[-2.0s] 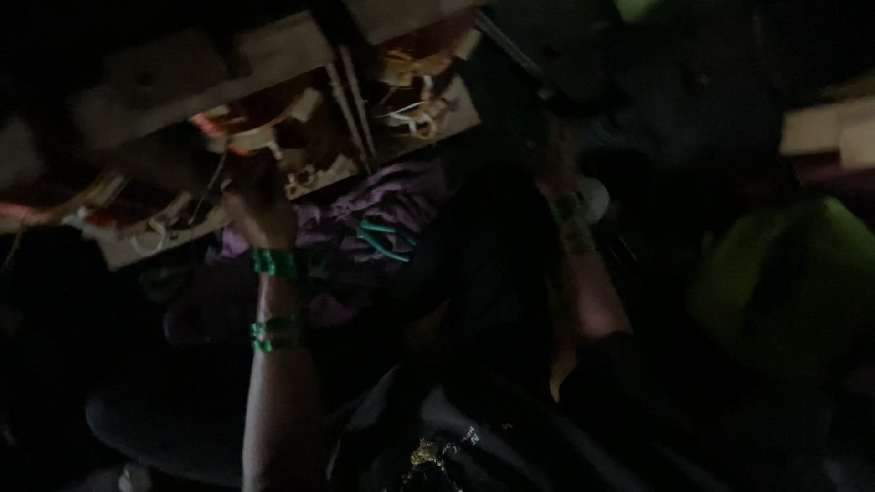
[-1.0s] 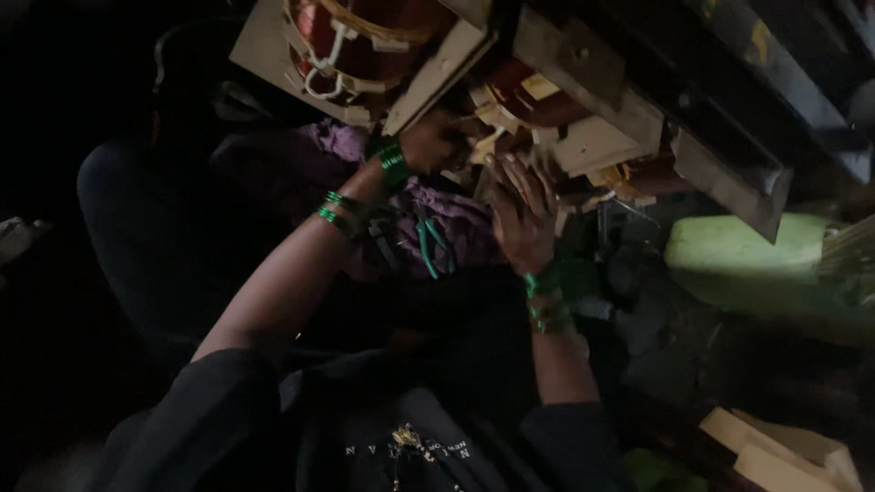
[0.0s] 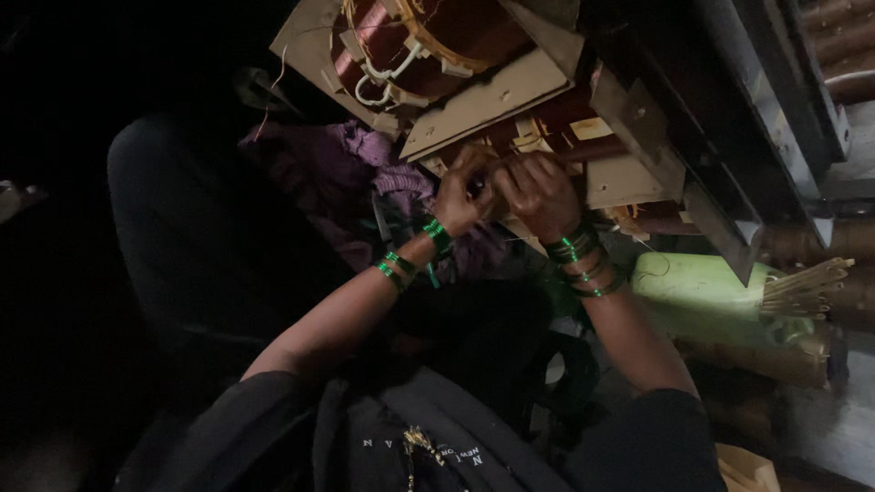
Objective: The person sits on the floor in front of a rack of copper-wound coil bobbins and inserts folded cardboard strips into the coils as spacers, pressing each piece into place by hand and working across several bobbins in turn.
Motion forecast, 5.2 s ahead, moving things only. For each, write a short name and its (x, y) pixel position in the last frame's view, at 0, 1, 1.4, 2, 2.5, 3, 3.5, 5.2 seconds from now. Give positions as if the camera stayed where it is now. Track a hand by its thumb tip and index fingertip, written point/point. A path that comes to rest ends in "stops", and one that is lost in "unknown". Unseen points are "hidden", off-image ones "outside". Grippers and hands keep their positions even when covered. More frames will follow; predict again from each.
left hand: (492, 181)/(496, 160) (497, 161)/(493, 161) (490, 168)/(496, 150) (488, 168)/(495, 145) (477, 178)/(489, 153) (470, 185)/(463, 166) (543, 239)/(549, 227) (313, 365)/(335, 337)
right hand: (501, 170)/(505, 164) (506, 178)/(506, 163) (510, 175)/(497, 148) (519, 176)/(513, 157) (486, 178)/(494, 161) (556, 262)/(567, 253) (570, 233)/(575, 234) (400, 284)/(396, 272)

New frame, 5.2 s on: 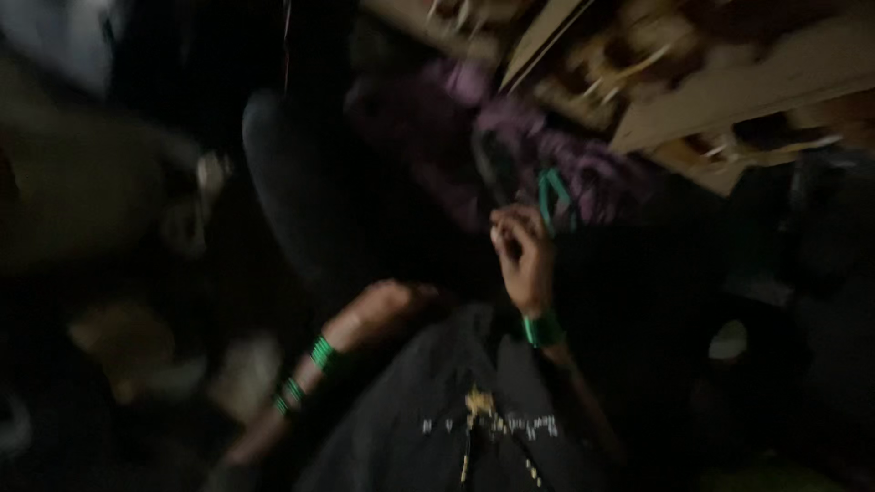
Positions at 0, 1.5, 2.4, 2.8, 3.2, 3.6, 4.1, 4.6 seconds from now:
long tan cardboard strip: hidden outside (517, 238) (482, 224) (486, 222) (497, 228) (508, 237) (520, 247)
left hand: (408, 310)/(431, 285) (601, 261)/(663, 243) (552, 270)/(584, 235) (526, 224)/(537, 216) (528, 226)/(536, 221) (542, 251)/(539, 244) (554, 248)/(562, 238) (555, 258)/(562, 245)
right hand: (495, 230)/(494, 217) outside (577, 296)/(595, 259) (598, 301)/(605, 266) (589, 314)/(598, 288) (620, 315)/(621, 298) (639, 321)/(647, 316) (646, 322)/(652, 316)

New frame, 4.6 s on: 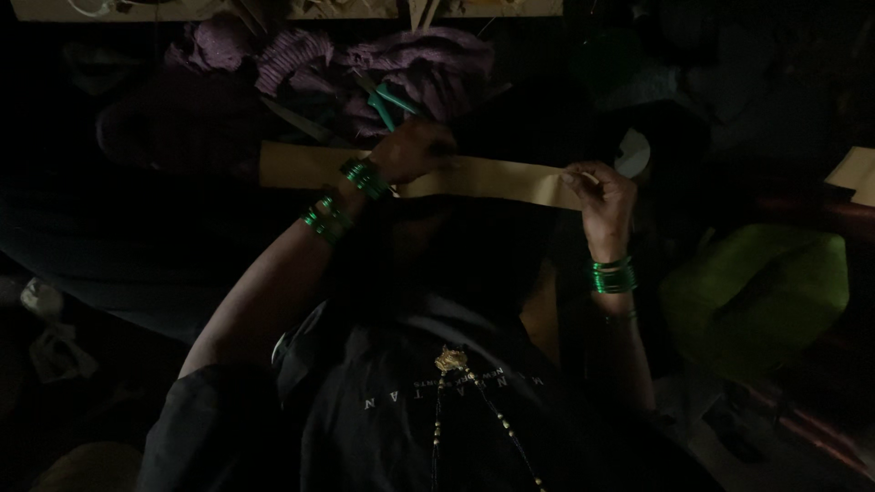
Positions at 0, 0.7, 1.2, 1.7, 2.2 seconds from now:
long tan cardboard strip: (417, 174) (417, 173) (414, 174) (422, 183) (346, 195)
left hand: (456, 163)/(458, 146) (461, 178)/(467, 151) (451, 152)/(455, 145) (448, 159)/(449, 155) (405, 135)/(371, 139)

